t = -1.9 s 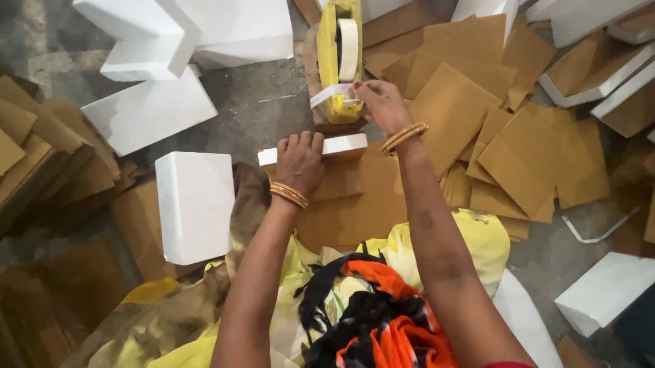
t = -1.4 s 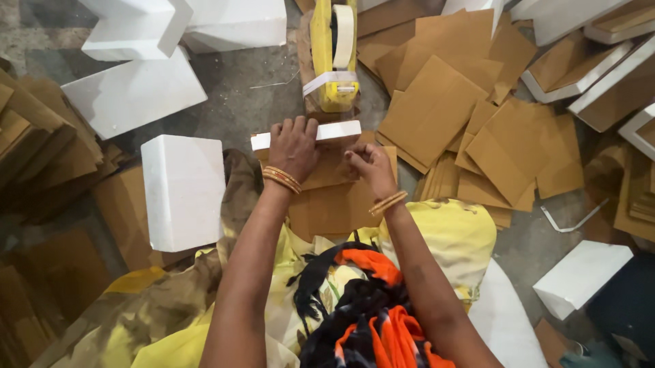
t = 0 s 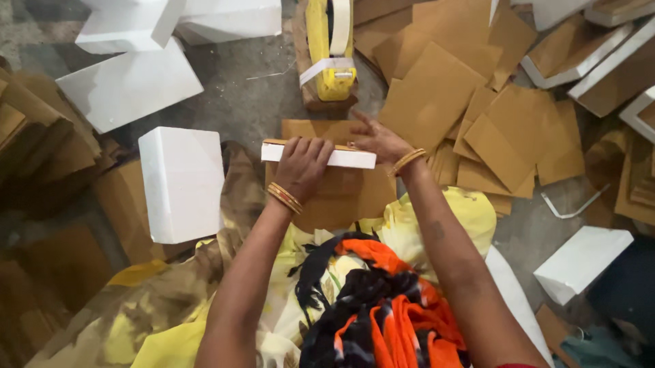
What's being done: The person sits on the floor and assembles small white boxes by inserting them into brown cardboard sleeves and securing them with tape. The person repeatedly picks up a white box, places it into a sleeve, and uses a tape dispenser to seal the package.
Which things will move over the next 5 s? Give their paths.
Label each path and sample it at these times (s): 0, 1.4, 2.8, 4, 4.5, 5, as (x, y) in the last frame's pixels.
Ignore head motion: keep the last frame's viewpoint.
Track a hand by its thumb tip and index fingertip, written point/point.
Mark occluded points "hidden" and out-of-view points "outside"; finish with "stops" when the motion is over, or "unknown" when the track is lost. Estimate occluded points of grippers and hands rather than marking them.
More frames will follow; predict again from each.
white foam corner piece with cardboard lining: (321, 164) (344, 158) (373, 147) (372, 184) (371, 181) (363, 174)
left hand: (322, 159)/(328, 141) (312, 157)/(315, 139) (329, 157)/(329, 133) (326, 192)/(323, 172) (344, 190)/(333, 156) (337, 182)/(332, 155)
right hand: (357, 144)/(356, 113) (344, 76)/(341, 79) (342, 117)/(354, 77) (352, 148)/(356, 144) (383, 185)/(369, 163) (393, 179)/(377, 145)

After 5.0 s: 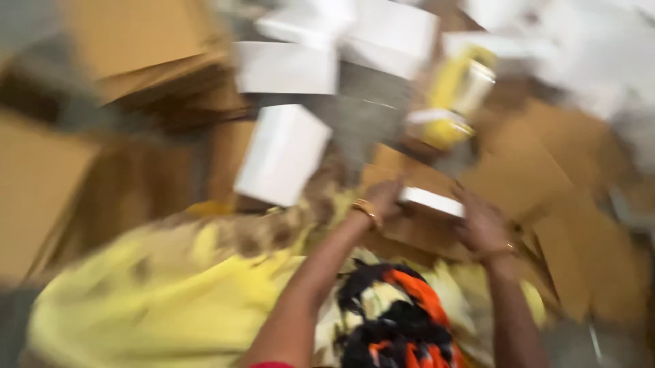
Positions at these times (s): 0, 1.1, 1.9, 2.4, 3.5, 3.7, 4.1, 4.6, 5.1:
white L-shaped foam piece: (287, 68) (287, 68) (287, 68) (287, 68) (417, 199) (413, 228) (415, 226) (412, 235) (411, 238)
brown cardboard sheet: (394, 194) (394, 194) (394, 194) (394, 194) (394, 194) (449, 187) (442, 188) (420, 185) (402, 187)
left hand: (401, 207)/(408, 182) (376, 181)/(374, 166) (411, 193)/(409, 147) (395, 177)/(395, 144) (433, 250)/(450, 227) (419, 276)/(432, 255) (412, 215)/(408, 167) (392, 229)/(396, 210) (394, 234)/(399, 220)
right hand: (458, 226)/(458, 189) (418, 192)/(426, 165) (516, 202)/(537, 204) (503, 200)/(524, 192) (448, 205)/(477, 186) (453, 209)/(480, 191) (471, 207)/(475, 198) (460, 219)/(466, 215) (413, 185)/(404, 160)

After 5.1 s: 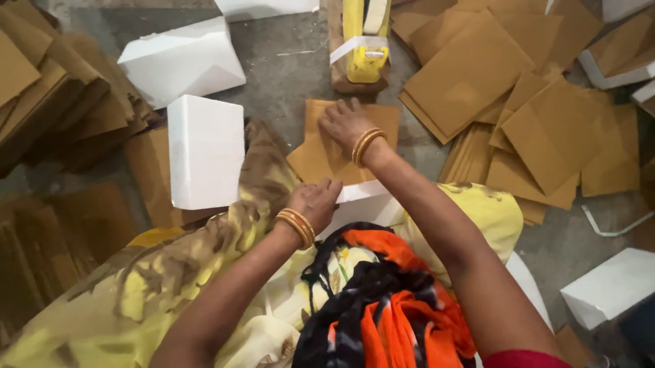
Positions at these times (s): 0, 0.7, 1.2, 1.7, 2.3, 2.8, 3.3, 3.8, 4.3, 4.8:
white L-shaped foam piece: (356, 200) (375, 187) (365, 168) (369, 165) (358, 142) stops
brown cardboard sheet: (327, 151) (358, 144) (358, 133) (371, 140) hidden hidden hidden hidden hidden hidden
creased brown cardboard sheet: (468, 72) (468, 72) (468, 72) (468, 72) (468, 72) (468, 72) (453, 84) (478, 125) (354, 185) (571, 109)
brown cardboard sheets: hidden hidden hidden hidden hidden (426, 107) (435, 98) (481, 128) (355, 190) (482, 33)
left hand: (335, 204)/(335, 189) (355, 182)/(357, 162) (342, 156)/(351, 134) (350, 161)/(343, 139) (341, 135)/(335, 115) (344, 132)/(343, 110) (344, 135)/(344, 112) stops
right hand: (343, 143)/(323, 119) (386, 133)/(388, 130) (363, 148)/(370, 122) (393, 148)/(419, 116) (381, 136)/(397, 110) (444, 86)/(434, 55) (462, 70)/(455, 50) (543, 126)/(542, 122) (390, 191)/(370, 178) (582, 138)/(597, 121)

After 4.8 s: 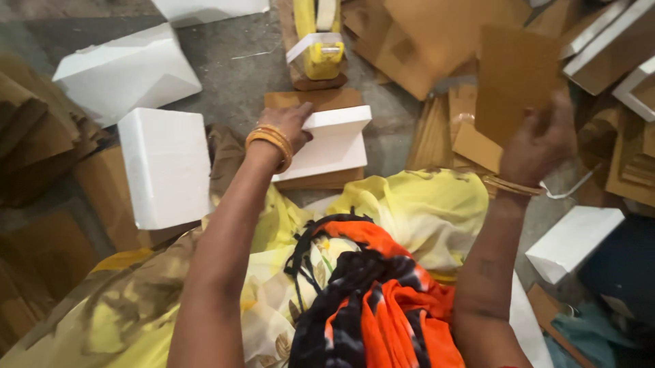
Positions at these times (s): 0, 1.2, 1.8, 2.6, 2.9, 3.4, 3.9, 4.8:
white L-shaped foam piece: (322, 138) (314, 118) (316, 117) (321, 115) (317, 106) (315, 112) (321, 112) (316, 98)
creased brown cardboard sheet: (517, 87) (312, 153) (338, 144) (340, 144) (331, 136) (321, 154) (327, 157) (332, 134)
left hand: (311, 137)/(308, 112) (296, 141)/(302, 111) (303, 135)/(305, 114) (309, 131)/(308, 114) (304, 121)/(304, 104) (288, 135)/(279, 107) (309, 128)/(284, 107) (317, 102)/(321, 90)
right hand: (529, 112)/(540, 95) (322, 140)/(315, 126) (318, 178)/(311, 147) (367, 114)/(386, 89) (346, 112)/(355, 86) (353, 123)/(360, 97) (349, 128)/(362, 93) (356, 119)/(363, 88)

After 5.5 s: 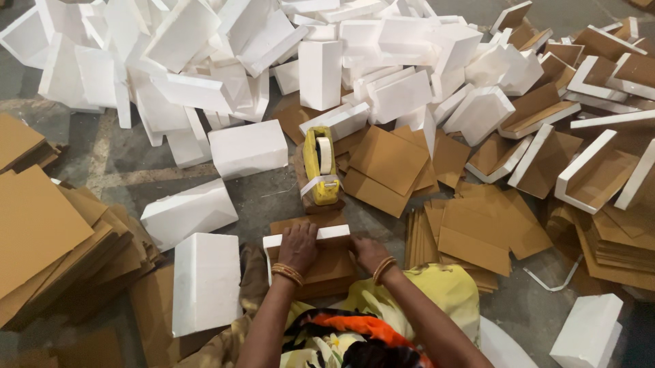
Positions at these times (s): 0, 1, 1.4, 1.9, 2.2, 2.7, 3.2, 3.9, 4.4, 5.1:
white L-shaped foam piece: (310, 236) (310, 234) (310, 240) (309, 239) (305, 237) (306, 236) (303, 236) (304, 237) (304, 245) (313, 252)
brown cardboard sheet: hidden hidden hidden hidden hidden hidden hidden hidden (311, 237) (330, 243)
left hand: (312, 240)/(314, 229) (312, 236)/(314, 227) (312, 244)/(313, 235) (310, 239)/(313, 234) (309, 237)/(313, 229) (310, 237)/(312, 229) (307, 237)/(309, 229) (308, 239)/(312, 230) (308, 245)/(312, 232) (317, 255)/(320, 242)
right hand: (350, 249)/(350, 241) (354, 241)/(356, 242) (402, 224)/(406, 231) (373, 231)/(374, 229) (379, 234)/(372, 219) (330, 193)/(328, 197) (335, 247)/(332, 252) (340, 221)/(340, 201) (327, 230)/(335, 200) (364, 245)/(365, 229)

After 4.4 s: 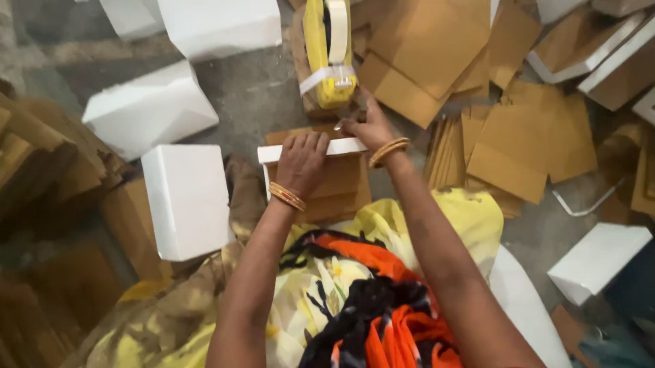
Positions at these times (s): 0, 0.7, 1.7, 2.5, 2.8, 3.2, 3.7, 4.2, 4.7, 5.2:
white L-shaped foam piece: (313, 149) (325, 164) (362, 139) (387, 131) (385, 133) (390, 131) (389, 160) (388, 160) (386, 158) (385, 166)
brown cardboard sheet: (322, 139) (348, 153) hidden hidden hidden hidden hidden hidden hidden hidden
creased brown cardboard sheet: (335, 176) (348, 189) (361, 171) (398, 163) (397, 163) (374, 165) (378, 191) (381, 190) (383, 191) (373, 201)
left hand: (319, 154)/(324, 136) (330, 167)/(334, 151) (318, 153)/(319, 135) (353, 148)/(346, 124) (345, 150)/(340, 125) (340, 149)/(338, 120) (349, 176)/(342, 155) (336, 179)/(337, 162) (353, 178)/(336, 161) (363, 182)/(340, 139)
right hand: (343, 128)/(355, 85) (389, 153)/(392, 130) (372, 74)/(364, 75) (351, 159)/(346, 154) (342, 171)/(341, 162) (353, 112)/(365, 72) (346, 144)/(349, 108) (351, 155)/(354, 143) (372, 136)/(380, 124) (373, 151)/(375, 139)

